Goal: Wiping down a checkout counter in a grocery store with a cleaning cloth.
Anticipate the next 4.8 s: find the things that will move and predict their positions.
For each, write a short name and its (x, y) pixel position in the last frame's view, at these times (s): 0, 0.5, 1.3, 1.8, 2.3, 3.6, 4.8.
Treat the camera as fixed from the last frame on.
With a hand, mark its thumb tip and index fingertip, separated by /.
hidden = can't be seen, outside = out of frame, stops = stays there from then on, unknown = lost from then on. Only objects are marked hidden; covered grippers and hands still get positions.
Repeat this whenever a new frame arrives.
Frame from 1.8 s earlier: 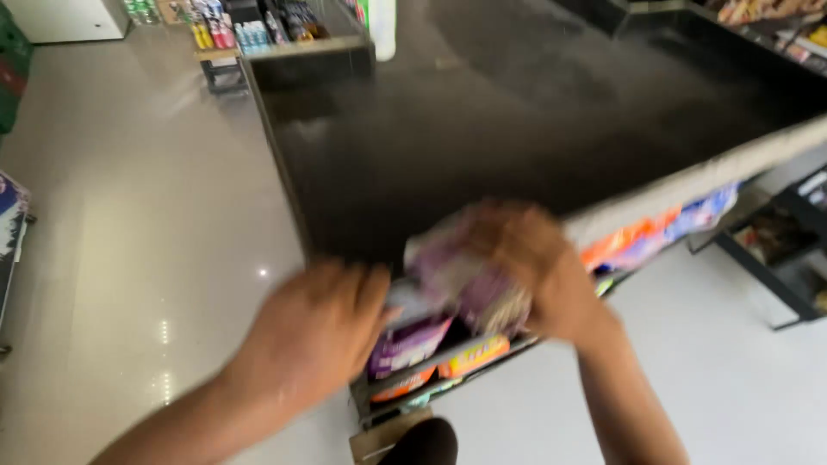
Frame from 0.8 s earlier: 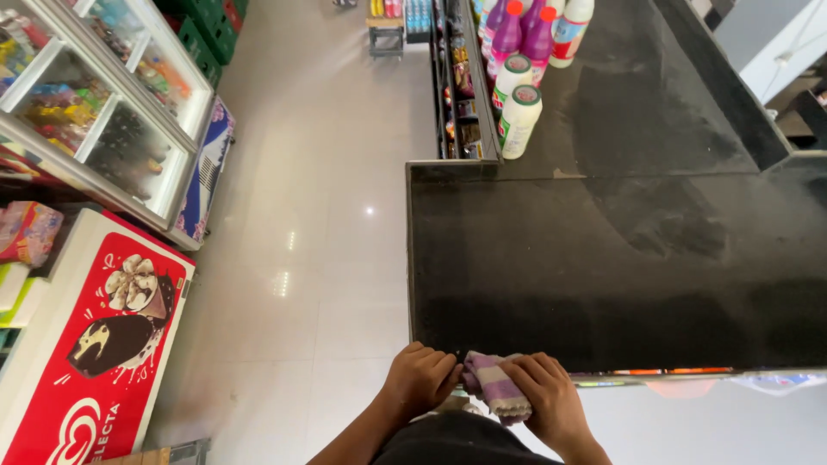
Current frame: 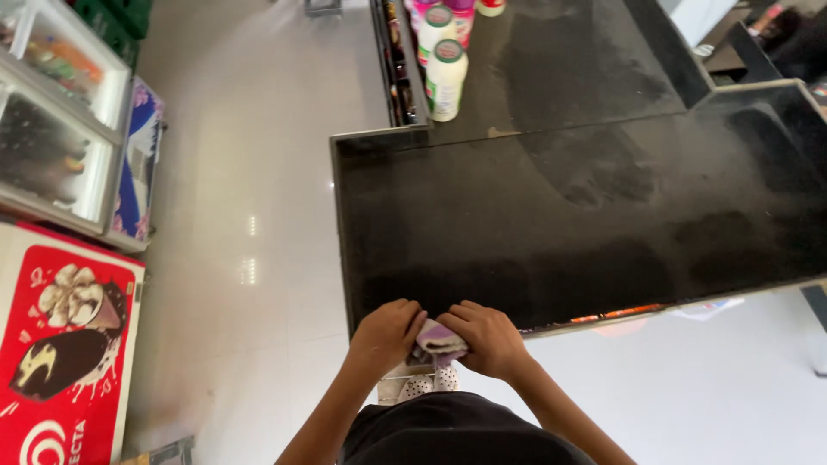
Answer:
purple and white cleaning cloth: (438, 341) (439, 333) (379, 168) (394, 314) (360, 199) (372, 175) (444, 320)
left hand: (424, 317)/(412, 322) (407, 232)/(400, 231) (365, 221)/(345, 201) (356, 213)/(338, 199) (349, 211)/(339, 197) (413, 305)/(397, 278) (428, 313)/(410, 291)
right hand: (449, 343)/(449, 332) (461, 347)/(444, 307) (394, 181)/(382, 156) (420, 326)/(389, 320) (372, 207)/(371, 201) (390, 178)/(366, 163) (449, 338)/(428, 317)

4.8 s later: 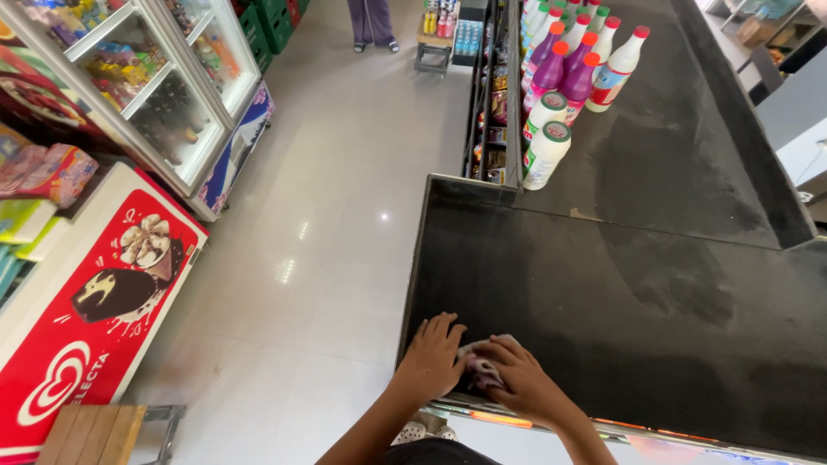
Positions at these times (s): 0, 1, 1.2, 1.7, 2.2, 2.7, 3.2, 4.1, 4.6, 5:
purple and white cleaning cloth: (485, 367) (475, 363) (476, 363) (476, 366) (477, 364) (475, 358) (476, 357) (506, 224) (480, 239) (465, 327)
left hand: (472, 355)/(459, 328) (466, 352)/(457, 333) (466, 353)/(456, 333) (465, 352)/(455, 332) (466, 351)/(455, 331) (463, 349)/(460, 339) (465, 353)/(460, 340) (484, 277)/(479, 249) (477, 243)/(468, 230) (484, 254)/(482, 245)
right hand: (484, 386)/(470, 359) (476, 383)/(470, 357) (478, 384)/(471, 364) (474, 384)/(469, 360) (473, 381)/(469, 358) (474, 375)/(472, 345) (481, 376)/(490, 350) (528, 239)/(521, 215) (472, 274)/(464, 252) (472, 324)/(463, 304)

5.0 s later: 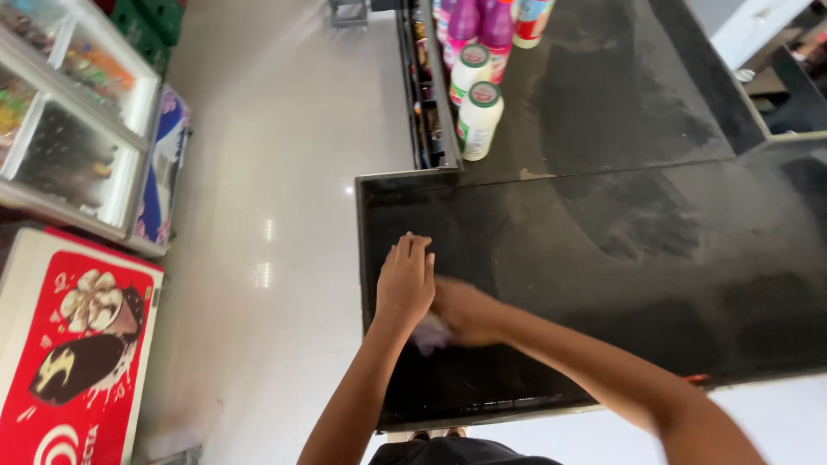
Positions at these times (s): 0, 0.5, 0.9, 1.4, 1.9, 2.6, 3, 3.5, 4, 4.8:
purple and white cleaning cloth: (430, 332) (500, 206) (490, 285) (406, 224) (423, 218) (454, 373) (443, 257) (413, 387) (418, 382) (442, 381)
left hand: (430, 256)/(426, 244) (458, 318)/(457, 297) (439, 276)/(438, 261) (399, 260)/(397, 249) (402, 261)/(399, 256) (427, 264)/(423, 267) (434, 266)/(427, 271) (433, 271)/(424, 279) stops
right hand: (436, 328)/(423, 308) (502, 229)/(498, 199) (496, 278)/(472, 286) (430, 231)/(414, 215) (447, 226)/(433, 208) (466, 403)/(442, 391) (449, 286)/(428, 262) (438, 401)/(413, 389) (430, 395)/(418, 383) (473, 399)/(463, 397)

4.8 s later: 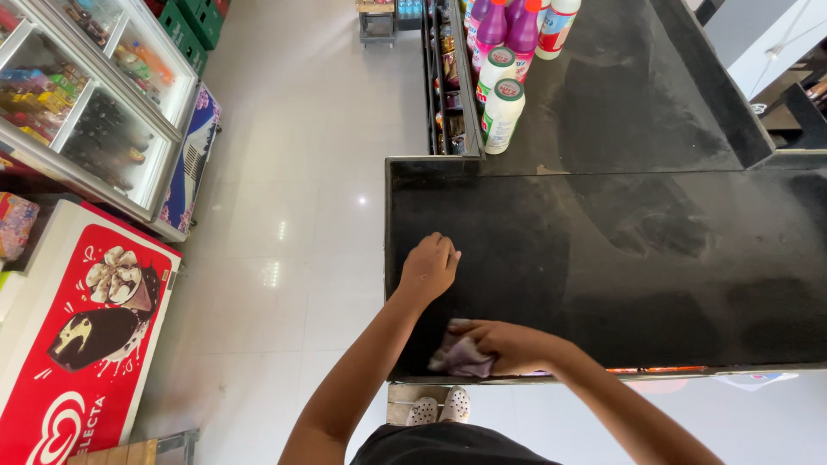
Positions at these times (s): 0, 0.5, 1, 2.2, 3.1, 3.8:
purple and white cleaning cloth: (461, 351) (465, 225) (572, 309) (470, 204) (415, 203) (492, 200)
left hand: (457, 254)/(448, 259) (455, 245)/(445, 243) (504, 272)/(502, 244) (438, 235)/(399, 210) (411, 214)/(404, 198) (407, 237)/(404, 201)
right hand: (490, 369)/(481, 367) (467, 250)/(462, 230) (584, 324)/(572, 314) (472, 226)/(477, 201) (416, 222)/(412, 208) (507, 210)/(506, 201)

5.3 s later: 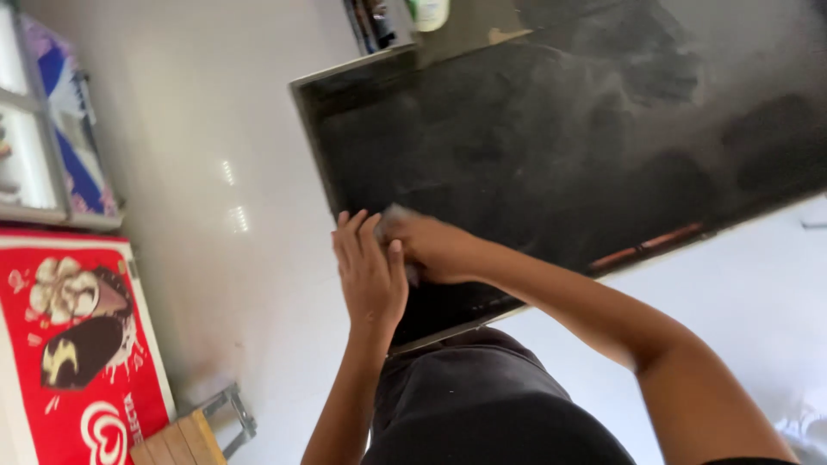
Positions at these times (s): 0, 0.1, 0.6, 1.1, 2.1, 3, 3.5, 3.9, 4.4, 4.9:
purple and white cleaning cloth: (395, 230) (437, 282) (595, 243) (464, 148) (626, 220) (540, 269) (515, 249) (507, 266) (543, 407) (571, 402)
left hand: (398, 243)/(379, 220) (406, 244)/(389, 220) (552, 283)/(603, 227) (457, 176)/(457, 138) (620, 235)/(644, 216) (543, 302)/(521, 237) (517, 305)/(491, 290) (505, 299)/(492, 255) (546, 425)/(533, 431) (515, 425)/(508, 414)
right hand: (413, 267)/(401, 261) (466, 305)/(453, 300) (610, 256)/(610, 226) (634, 223)/(625, 219) (635, 217)/(642, 200) (532, 241)/(540, 235) (520, 245)/(531, 233) (501, 253)/(494, 247) (524, 420)/(538, 389) (566, 400)/(571, 390)

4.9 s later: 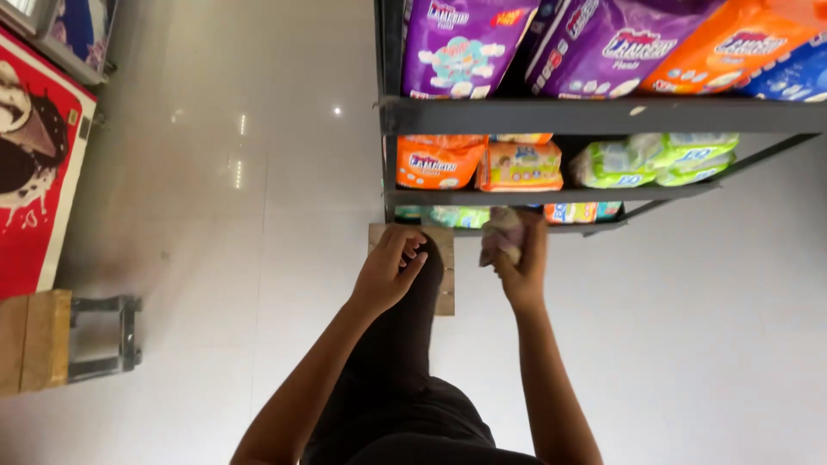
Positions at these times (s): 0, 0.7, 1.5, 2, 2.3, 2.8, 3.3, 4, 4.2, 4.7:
purple and white cleaning cloth: (501, 236) (399, 246) (334, 243) (344, 256) (344, 253) (340, 260) (331, 272) (403, 311) (452, 331) (490, 312)
left hand: (424, 254)/(421, 239) (319, 276)/(319, 270) (281, 254)/(287, 250) (295, 262)/(299, 259) (294, 258)/(298, 253) (292, 263)/(298, 257) (289, 269)/(294, 264) (363, 287)/(371, 277) (402, 284)/(410, 274) (447, 268)/(452, 262)
right hand: (496, 237)/(506, 216) (390, 241)/(406, 227) (320, 238)/(342, 227) (339, 244)/(356, 236) (338, 240)/(357, 233) (333, 247)/(350, 239) (323, 259)/(343, 250) (403, 300)/(422, 299) (455, 318)/(473, 321) (498, 303)/(511, 307)

